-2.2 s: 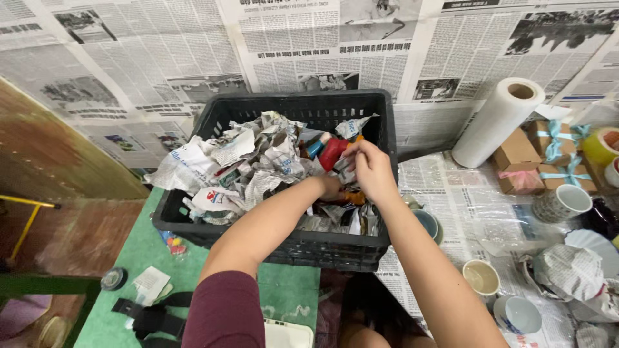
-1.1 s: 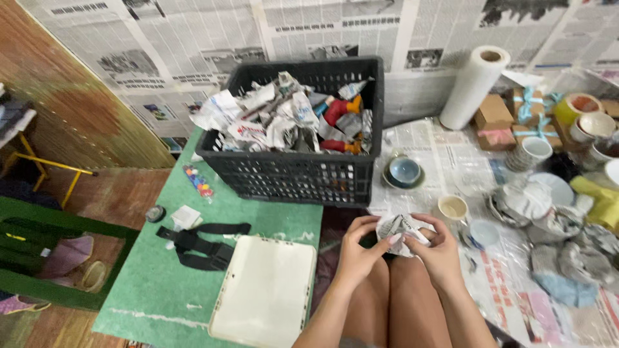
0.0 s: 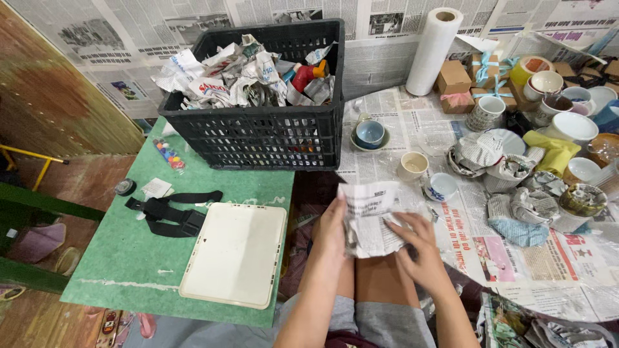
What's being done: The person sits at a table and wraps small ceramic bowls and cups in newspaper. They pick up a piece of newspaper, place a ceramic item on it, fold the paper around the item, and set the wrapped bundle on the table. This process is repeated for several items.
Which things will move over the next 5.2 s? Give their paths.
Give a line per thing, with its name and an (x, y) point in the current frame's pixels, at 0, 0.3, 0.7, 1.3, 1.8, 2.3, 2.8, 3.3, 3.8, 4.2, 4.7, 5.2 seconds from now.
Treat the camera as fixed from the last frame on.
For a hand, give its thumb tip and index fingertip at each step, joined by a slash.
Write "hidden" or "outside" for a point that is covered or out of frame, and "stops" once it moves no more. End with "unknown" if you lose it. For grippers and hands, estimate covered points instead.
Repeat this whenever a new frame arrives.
printed newspaper sheet: (372, 218) (362, 228) (347, 219) (359, 226) (366, 222) (366, 228) (360, 237) (313, 231) (346, 240) (341, 237) (363, 237) (358, 240)
left hand: (341, 198)/(354, 197) (343, 205)/(352, 207) (318, 201)/(328, 193) (331, 212)/(351, 205) (343, 219)/(335, 209) (318, 212)/(320, 214) (319, 219)/(315, 216) (333, 217)/(330, 208) (368, 225)/(375, 210) (350, 223)/(355, 206) (317, 225)/(325, 221) (310, 227)/(315, 224)
right hand: (399, 251)/(387, 224) (387, 254)/(373, 229) (401, 240)/(399, 233) (385, 230)/(380, 222) (401, 232)/(400, 230) (434, 227)/(435, 227) (420, 231)/(423, 226) (392, 232)/(386, 223) (371, 236)/(361, 230) (383, 235)/(383, 223) (402, 229)/(409, 221) (400, 233)/(414, 216)

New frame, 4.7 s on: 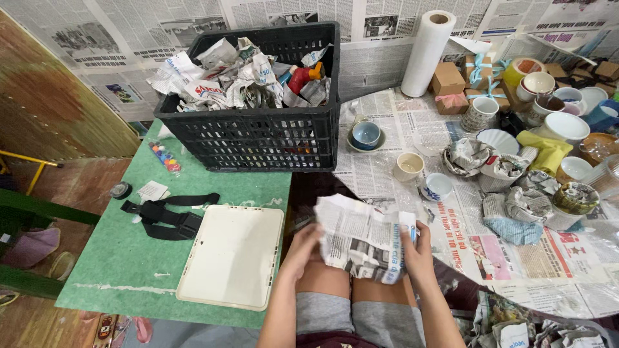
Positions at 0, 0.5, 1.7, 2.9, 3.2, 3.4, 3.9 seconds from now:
printed newspaper sheet: (364, 239) (358, 242) (349, 237) (342, 234) (350, 237) (341, 239) (356, 236)
blue and white ceramic cup: (437, 187) (437, 187) (437, 187) (382, 222) (374, 232) (359, 239) (358, 224)
left hand: (318, 228)/(325, 223) (310, 230)/(315, 227) (381, 250)/(377, 228) (387, 259)/(369, 218) (333, 243)/(308, 218) (308, 236)/(301, 235) (342, 233)/(345, 230)
right hand: (403, 230)/(409, 222) (400, 234)/(414, 217) (400, 224)/(403, 213) (385, 238)/(390, 235) (385, 241)/(388, 240) (366, 239)/(373, 242) (361, 233)/(367, 216)

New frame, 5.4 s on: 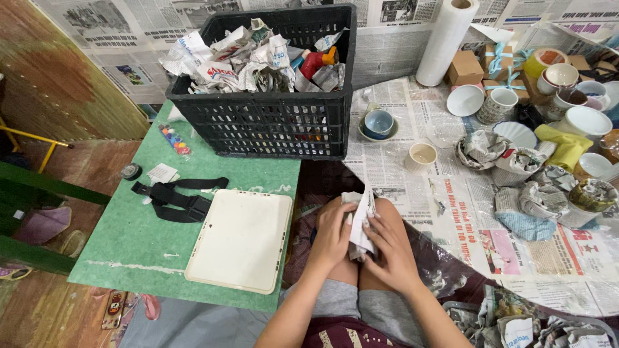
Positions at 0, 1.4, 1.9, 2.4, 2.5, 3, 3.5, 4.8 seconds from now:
printed newspaper sheet: (361, 224) (402, 227) (396, 233) (396, 231) (389, 231) (391, 235) stops
left hand: (354, 220)/(355, 207) (394, 219)/(391, 208) (379, 237)/(381, 221) (387, 243)/(387, 224) (382, 232)/(382, 221) (385, 219)/(396, 208) (385, 231)/(397, 218) (385, 223)/(396, 224)
right hand: (365, 257)/(364, 227) (403, 232)/(425, 207) (387, 250)/(415, 221) (381, 248)/(413, 225) (378, 248)/(407, 228) (395, 242)/(397, 233) (398, 239)/(402, 226) (397, 227)/(404, 210)

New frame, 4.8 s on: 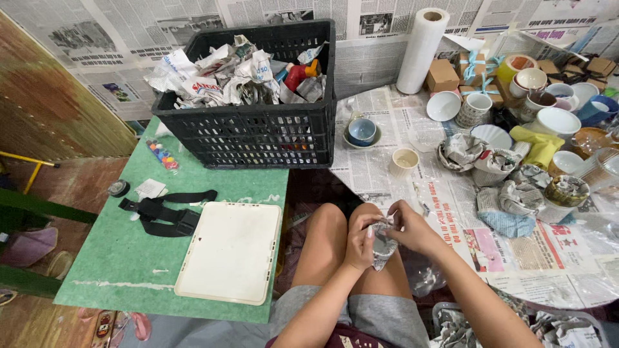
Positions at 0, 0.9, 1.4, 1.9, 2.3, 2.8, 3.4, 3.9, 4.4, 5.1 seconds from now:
printed newspaper sheet: (383, 242) (378, 239) (373, 237) (366, 201) (362, 191) (359, 199) (352, 203) (347, 205) (346, 197) (352, 198)
left hand: (371, 230)/(382, 230) (372, 222)/(371, 221) (360, 211)/(366, 214) (335, 175)/(344, 170) (339, 184)/(347, 173) (347, 186)/(361, 186) (343, 191)/(347, 184) (332, 194)/(342, 183) (328, 197)/(333, 185) (328, 210)/(342, 205)
right hand: (384, 232)/(390, 215) (380, 251)/(384, 244) (370, 246)/(370, 234) (379, 186)/(385, 192) (356, 193)/(365, 201) (351, 211)/(359, 213) (362, 196)/(357, 181) (349, 203)/(348, 182) (340, 210)/(344, 206) (342, 208)/(348, 214)

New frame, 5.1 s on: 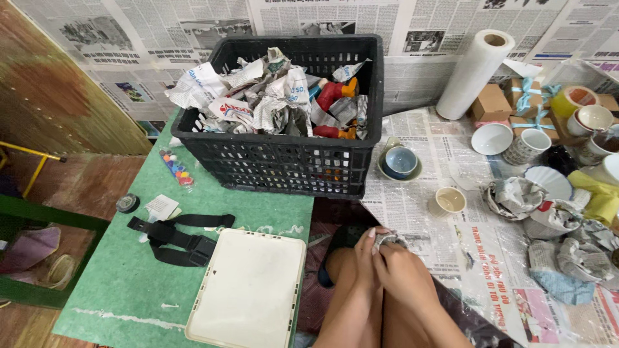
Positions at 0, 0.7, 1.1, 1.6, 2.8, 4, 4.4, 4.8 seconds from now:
printed newspaper sheet: (388, 243) (333, 240) (329, 245) (343, 239) (371, 242) (421, 253) (419, 253) (419, 241)
crumpled newspaper scrap: (293, 121) (298, 123) (337, 82) (385, 133) (391, 244) (422, 254) (421, 253) (420, 240)
left hand: (361, 256)/(376, 249) (311, 232)/(322, 221) (307, 236)/(320, 225) (320, 230)/(332, 219) (348, 227)/(362, 223) (395, 226)/(415, 217) (390, 233)/(406, 214) (387, 222)/(381, 210)
right hand: (376, 254)/(381, 259) (310, 136)/(330, 122) (348, 74)/(355, 81) (390, 129)/(401, 115) (390, 262)/(394, 244) (395, 263)/(424, 233) (399, 266)/(426, 233) (398, 246)/(429, 219)

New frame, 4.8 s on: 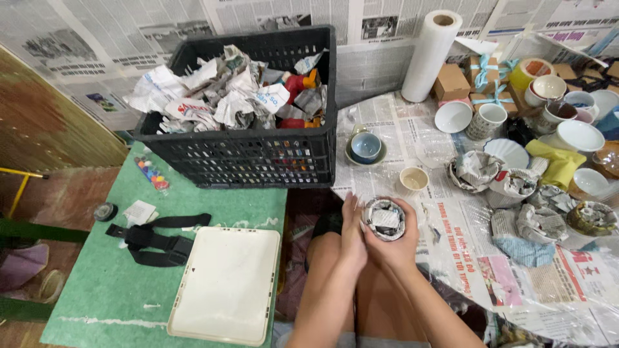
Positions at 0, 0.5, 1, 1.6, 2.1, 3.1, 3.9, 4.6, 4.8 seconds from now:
printed newspaper sheet: (384, 219) (404, 223) (393, 234) (442, 253) outside (618, 268) (610, 262) stops
crumpled newspaper scrap: (385, 218) (404, 222) (393, 234) (443, 252) outside outside outside stops
shallow white ceramic bowl: (453, 117) (453, 117) (453, 117) (453, 117) (453, 117) (453, 117) (452, 119) (433, 178) (429, 213)
left hand: (357, 205)/(353, 195) (369, 241)/(373, 224) (372, 218)/(385, 214) (420, 229)/(426, 221) (466, 247)/(480, 253) (493, 253)/(492, 237) (436, 186)/(440, 172) (417, 200)/(420, 194) (407, 204)/(409, 197)
right hand: (365, 226)/(392, 198) (383, 225)/(417, 207) (379, 247)/(406, 214) (425, 257)/(460, 240) outside (602, 268)/outside (458, 118)/(467, 92) (450, 178)/(454, 186) (447, 212)/(447, 221)

